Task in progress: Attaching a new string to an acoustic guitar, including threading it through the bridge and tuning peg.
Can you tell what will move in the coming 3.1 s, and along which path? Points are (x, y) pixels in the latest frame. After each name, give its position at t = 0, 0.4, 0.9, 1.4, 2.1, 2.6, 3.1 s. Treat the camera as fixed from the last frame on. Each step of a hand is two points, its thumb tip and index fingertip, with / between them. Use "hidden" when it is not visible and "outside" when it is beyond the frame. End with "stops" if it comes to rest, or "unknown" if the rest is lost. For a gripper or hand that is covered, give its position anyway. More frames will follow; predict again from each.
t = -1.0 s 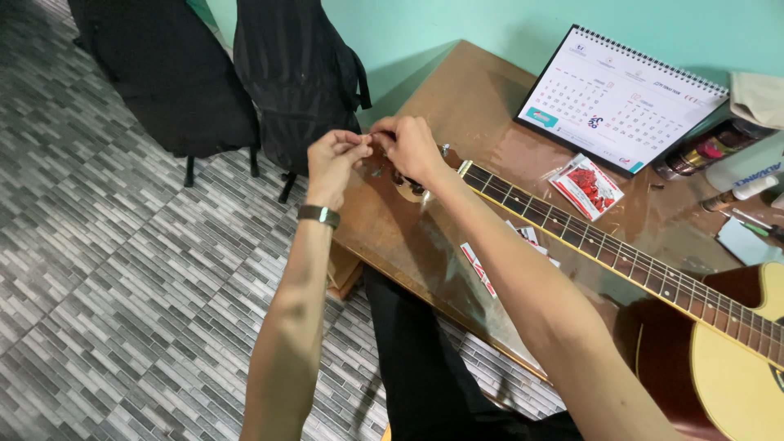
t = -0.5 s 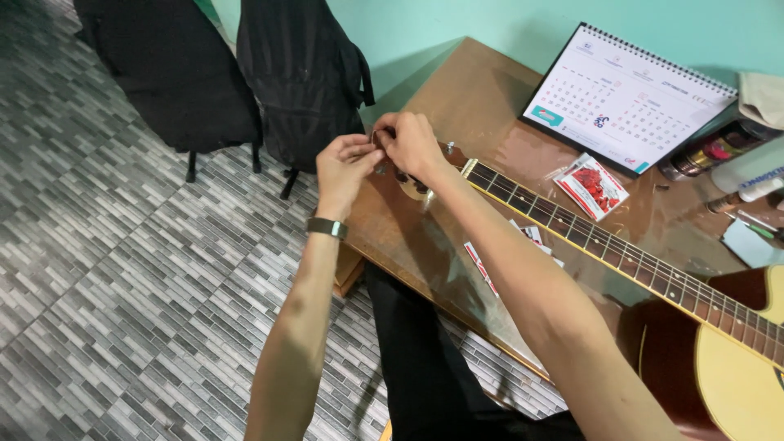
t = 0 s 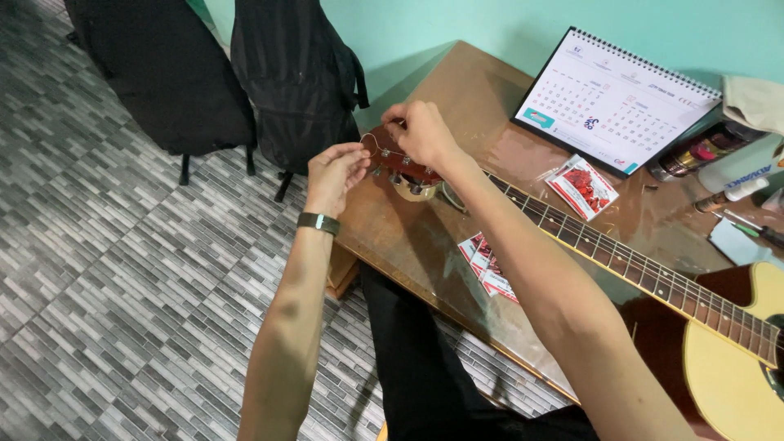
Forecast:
right hand: (388, 126)/(380, 121) (372, 139)/(363, 136) (374, 136)/(376, 142) (371, 144)/(374, 139) (372, 159)/(375, 150) (374, 146)/(372, 147) (374, 147)/(372, 144)

